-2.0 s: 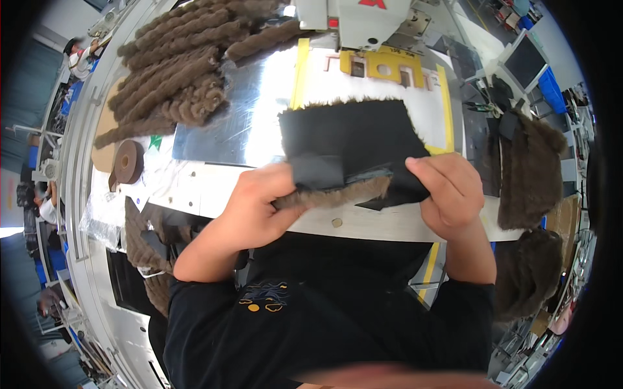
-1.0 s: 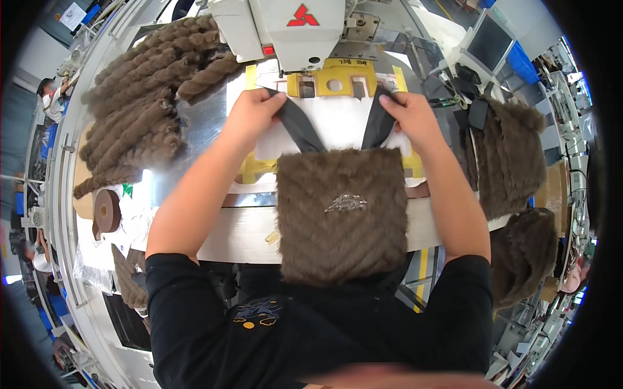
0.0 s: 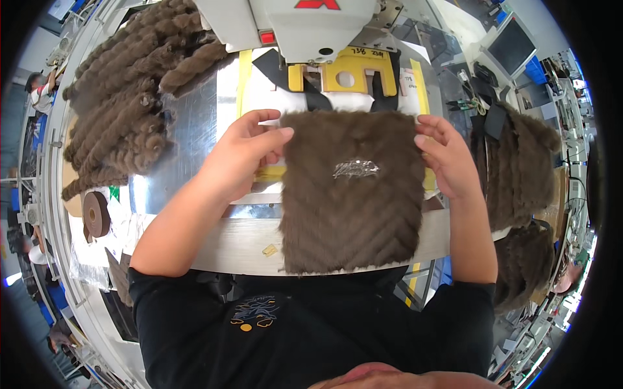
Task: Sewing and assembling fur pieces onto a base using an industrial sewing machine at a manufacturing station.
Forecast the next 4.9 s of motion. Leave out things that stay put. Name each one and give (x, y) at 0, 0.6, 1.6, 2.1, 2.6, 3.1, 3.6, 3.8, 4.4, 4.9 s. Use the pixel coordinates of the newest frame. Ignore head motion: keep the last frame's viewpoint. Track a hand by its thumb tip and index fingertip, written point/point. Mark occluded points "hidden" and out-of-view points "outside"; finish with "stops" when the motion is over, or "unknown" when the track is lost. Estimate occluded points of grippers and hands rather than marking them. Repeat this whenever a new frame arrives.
brown fur panel with silver emblem and black ribbons: (352, 190) (352, 193) (308, 183) (323, 181) (322, 176) (324, 149) (270, 112) (266, 95) (265, 91) (351, 118)
left hand: (288, 130)/(281, 118) (292, 138)/(287, 115) (293, 137)/(293, 119) (284, 130)/(289, 112) (285, 130)/(295, 101) (284, 132)/(276, 112) (289, 102)/(284, 96) (289, 99)/(282, 93) (287, 116)/(286, 85) (275, 108)/(277, 96)
right hand: (419, 138)/(418, 120) (396, 146)/(403, 133) (416, 142)/(418, 129) (394, 130)/(397, 122) (399, 131)/(402, 126) (402, 134)/(404, 116) (403, 105)/(402, 90) (407, 108)/(405, 88) (411, 111)/(409, 91) (398, 110)/(397, 85)

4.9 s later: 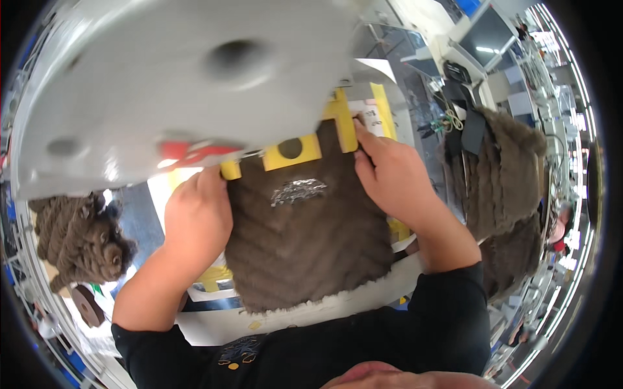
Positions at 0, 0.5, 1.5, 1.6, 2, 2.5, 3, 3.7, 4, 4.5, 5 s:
brown fur panel with silver emblem and black ribbons: (305, 222) (299, 226) (304, 212) (305, 213) (303, 207) (329, 210) stops
twisted brown fur handle: (113, 170) (113, 170) (113, 170) (113, 170) (113, 170) (149, 220) (186, 322) outside (309, 367) (313, 357) (277, 367)
left hand: (218, 186)/(218, 170) (210, 189)/(209, 175) (215, 167)/(212, 151) (216, 167)/(213, 152) (193, 150)/(188, 146) (155, 209)/(148, 192) (323, 304)/(312, 273) (272, 351)/(253, 304) (296, 360)/(280, 315) (295, 358)/(276, 363) (264, 381)/(228, 335)
right hand: (362, 155)/(358, 121) (359, 159)/(355, 134) (368, 146)/(361, 126) (368, 147)/(360, 126) (368, 140)/(361, 118) (359, 136)/(355, 114) (284, 309)/(257, 271) (371, 255)/(366, 241) (356, 273)/(358, 262) (360, 241)/(353, 233) (344, 279)/(345, 263)

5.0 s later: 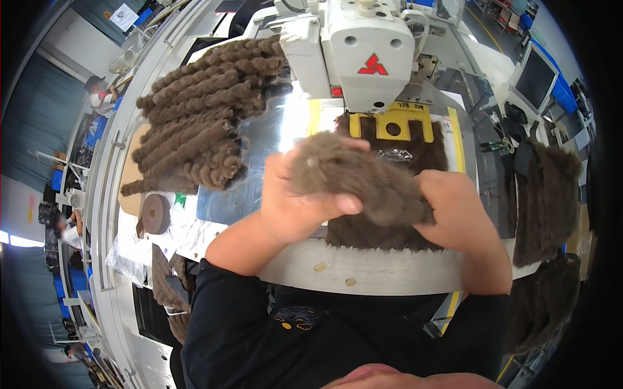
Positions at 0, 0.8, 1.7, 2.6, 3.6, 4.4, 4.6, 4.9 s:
twisted brown fur handle: (375, 185) (379, 239) (363, 217) (367, 191) (372, 183) (373, 182) (370, 179) (372, 176)
left hand: (357, 207)/(353, 155) (373, 209)/(379, 200) (393, 169)/(394, 153) (364, 162)/(379, 143) (364, 147)/(370, 139) stops
right hand: (414, 223)/(418, 199) (391, 227)/(390, 191) (395, 141)/(402, 146) (374, 129)/(378, 111) (379, 124)/(383, 116) (380, 123)/(385, 119) (392, 135)/(390, 126) (393, 148)/(379, 137)

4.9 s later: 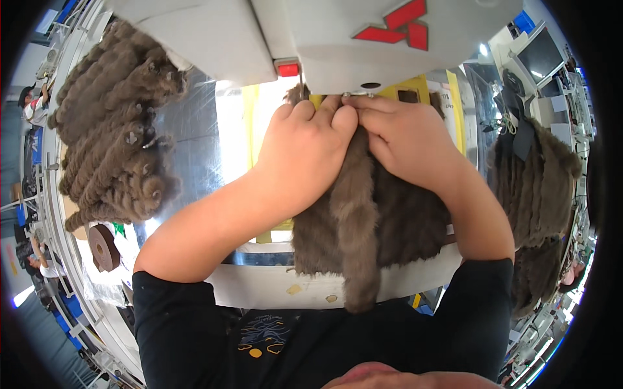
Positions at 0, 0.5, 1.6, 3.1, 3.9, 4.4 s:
twisted brown fur handle: (354, 204) (352, 205) (355, 204) (376, 208) (369, 199) (351, 194)
left hand: (328, 135)/(336, 115) (325, 133)/(336, 112) (338, 136)/(340, 125) (357, 163)/(367, 134) (343, 140)/(352, 110) (328, 139)/(342, 107)
right hand: (374, 131)/(353, 114) (372, 131)/(358, 118) (381, 128)/(367, 115) (402, 109)/(374, 100) (385, 79)/(380, 68) (388, 89)/(376, 76)

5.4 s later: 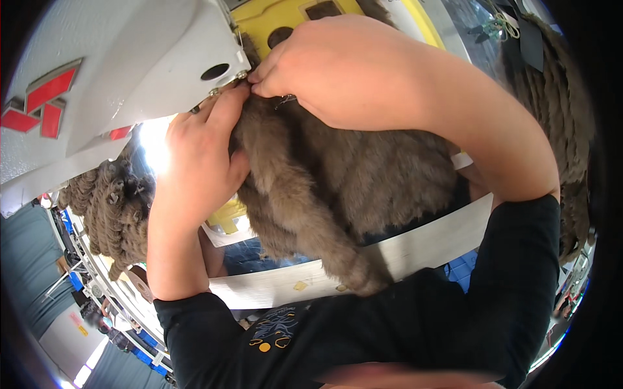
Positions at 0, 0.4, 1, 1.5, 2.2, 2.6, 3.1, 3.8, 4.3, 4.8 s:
twisted brown fur handle: (287, 190) (286, 197) (287, 202) (282, 203) (291, 213) (191, 275) (207, 327) (204, 337) (238, 312) (264, 282)
left hand: (228, 144)/(241, 89) (233, 154)/(246, 101) (243, 168)/(256, 126) (240, 168)/(250, 125) (318, 277)/(331, 254) (206, 328)/(181, 301) (230, 334)/(203, 339) (233, 359)/(198, 367) (274, 359)/(261, 373) (322, 360)/(303, 345)
right hand: (309, 79)/(284, 84) (311, 95)/(294, 98) (321, 104)/(300, 108) (335, 106)/(303, 109) (323, 96)/(286, 96) (297, 134)/(264, 135) (267, 247)/(222, 235) (228, 325)/(196, 320) (269, 346)/(286, 336) (305, 338)/(310, 340)

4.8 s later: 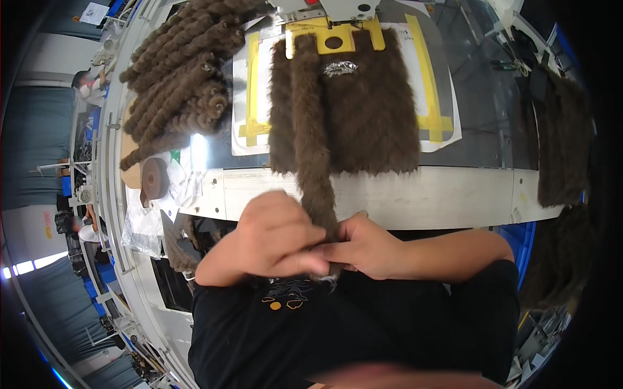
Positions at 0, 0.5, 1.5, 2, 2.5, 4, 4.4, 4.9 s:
twisted brown fur handle: (312, 156) (320, 146) (342, 123) (337, 108) (382, 124) (368, 115) (363, 118) (357, 120)
left hand: (328, 267)/(318, 235) (361, 242)/(349, 224) (374, 195)/(370, 181) (392, 188)/(388, 160) (375, 106)/(401, 90) (354, 72)/(362, 55) (350, 65)/(359, 53) (348, 67)/(358, 53)
right hand: (313, 249)/(313, 262) (362, 257)/(379, 258) (380, 214)/(397, 179) (402, 165)/(412, 150) (402, 57)/(403, 62) (377, 39)/(378, 26) (376, 35)/(376, 23) (388, 47)/(384, 39)

